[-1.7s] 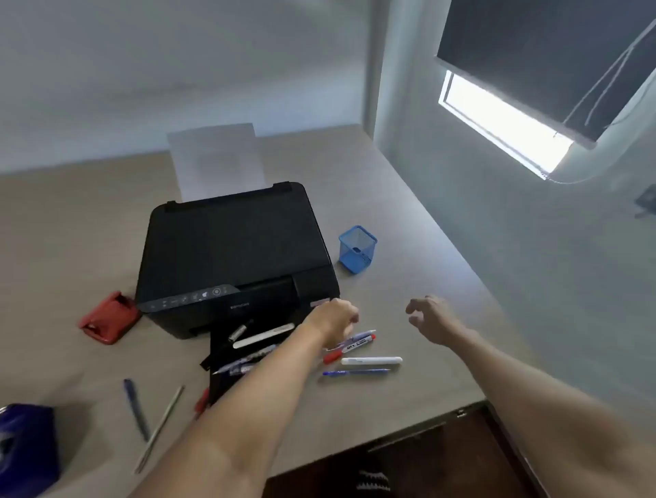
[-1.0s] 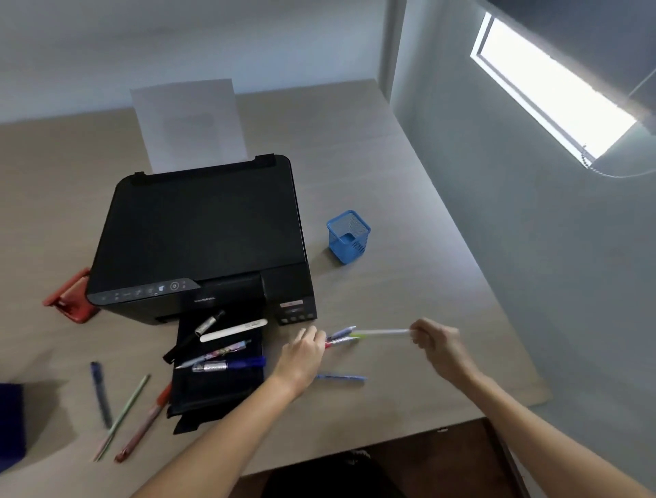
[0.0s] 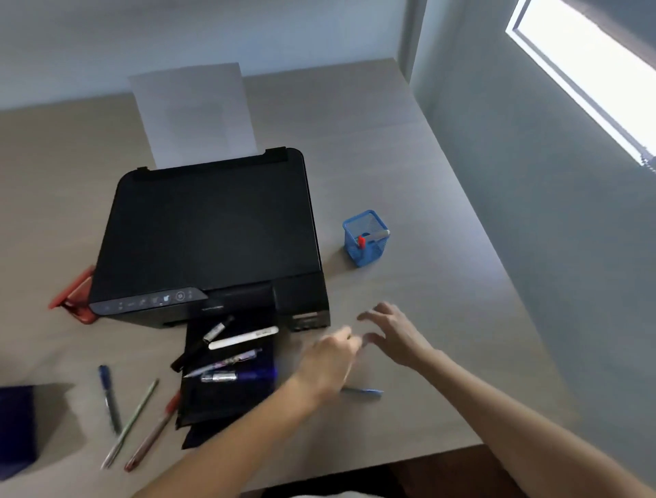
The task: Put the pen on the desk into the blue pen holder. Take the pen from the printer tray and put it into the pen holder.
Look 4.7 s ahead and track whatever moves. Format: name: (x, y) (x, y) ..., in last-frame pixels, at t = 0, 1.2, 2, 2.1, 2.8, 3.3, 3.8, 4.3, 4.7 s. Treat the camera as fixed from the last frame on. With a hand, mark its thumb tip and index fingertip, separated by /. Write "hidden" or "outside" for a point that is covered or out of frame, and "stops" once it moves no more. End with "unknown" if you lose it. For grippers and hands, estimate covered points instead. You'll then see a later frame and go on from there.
black marker: (203, 342) (203, 342) (201, 338) (183, 338) (228, 397) (235, 259) (343, 228) (362, 215) (362, 215)
blue-capped marker: (239, 376) (239, 376) (239, 376) (239, 376) (245, 381) (246, 261) (353, 235) hidden hidden
white marker pen: (243, 338) (243, 338) (236, 339) (237, 339) (239, 343) (340, 278) (385, 231) (382, 232) hidden
patterned pen: (222, 362) (222, 362) (209, 368) (210, 367) (232, 335) (337, 275) (384, 223) hidden hidden
left hand: (353, 354)/(352, 346) (369, 239)/(359, 232) (174, 364)/(179, 351) (161, 370)/(163, 365) (207, 419)/(200, 404) (216, 297)/(217, 286) (342, 236)/(331, 240) (352, 222)/(347, 219) (193, 242)/(195, 243)
right hand: (367, 336)/(360, 323) (417, 293)/(408, 285) (239, 355)/(230, 354) (243, 352)/(235, 350) (262, 343)/(261, 331) (359, 307)/(367, 312) (409, 231)/(405, 227) (398, 222)/(388, 223) (330, 207)/(323, 197)

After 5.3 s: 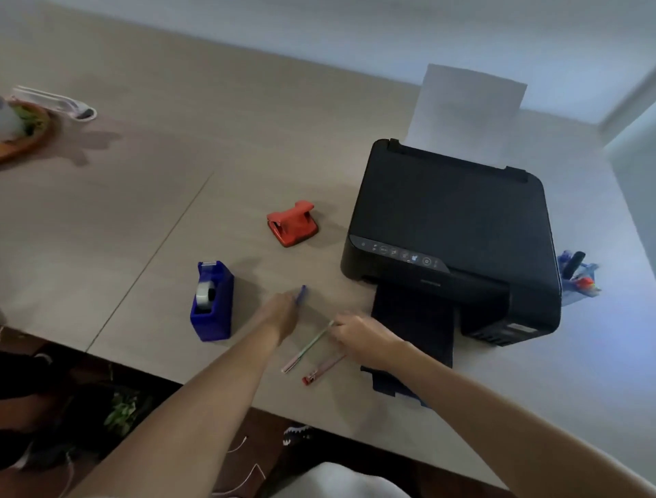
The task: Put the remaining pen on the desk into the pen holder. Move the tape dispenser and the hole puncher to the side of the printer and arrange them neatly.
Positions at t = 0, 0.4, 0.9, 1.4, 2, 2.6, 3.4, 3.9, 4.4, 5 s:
dark blue ballpoint pen: (299, 298) (308, 319) (323, 290) outside (628, 260) (614, 219) stops
thin green pen: (309, 347) (308, 348) (317, 290) (613, 233) hidden hidden hidden hidden hidden hidden
red pen: (328, 366) (324, 371) (501, 303) outside outside outside stops
blue mesh pen holder: (576, 280) (576, 280) (576, 280) (576, 280) (576, 280) (566, 263) (545, 243) stops
blue tape dispenser: (212, 301) (212, 301) (212, 301) (212, 301) (212, 301) (212, 301) (212, 301) (219, 301) (217, 304) (393, 197)
red hole puncher: (293, 224) (293, 224) (293, 224) (293, 224) (293, 224) (293, 224) (293, 224) (293, 224) (286, 228) (469, 129)
left hand: (286, 317)/(291, 296) (309, 341)/(299, 326) (311, 305)/(314, 309) (618, 242)/(641, 233) (579, 255)/(574, 259) (555, 239)/(582, 249) (594, 151)/(579, 166) (239, 291)/(201, 283) (215, 302)/(198, 298) (412, 200)/(396, 198)
right hand: (343, 339)/(339, 335) (328, 355)/(324, 350) (473, 312)/(495, 285) outside (604, 292)/(600, 269) (577, 274)/(562, 265) (606, 170)/(594, 162) (333, 186)/(327, 178) (294, 216)/(291, 215) (484, 109)/(467, 125)

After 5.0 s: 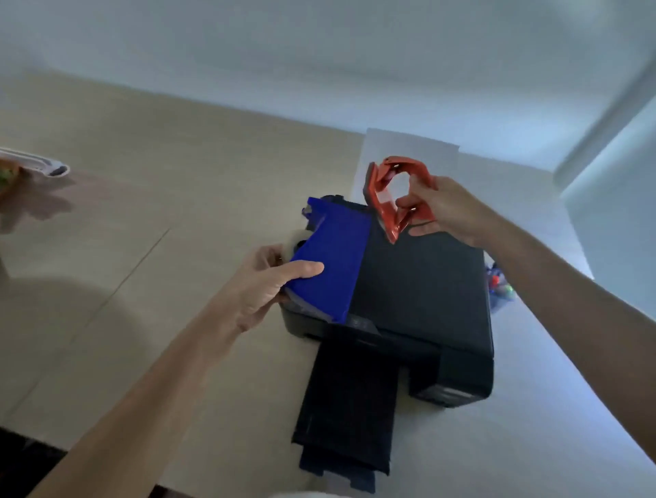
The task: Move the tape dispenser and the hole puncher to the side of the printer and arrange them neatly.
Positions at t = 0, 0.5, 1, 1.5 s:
blue tape dispenser: (328, 259) (631, 393) (537, 339) (527, 336)
red hole puncher: (398, 195) (655, 326) (569, 339) (545, 330)
left hand: (325, 272)/(318, 266) (615, 392)/(583, 369) (518, 363)/(497, 349) (527, 367)/(492, 343)
right hand: (409, 178)/(401, 189) outside (558, 332)/(566, 337) (532, 313)/(543, 334)

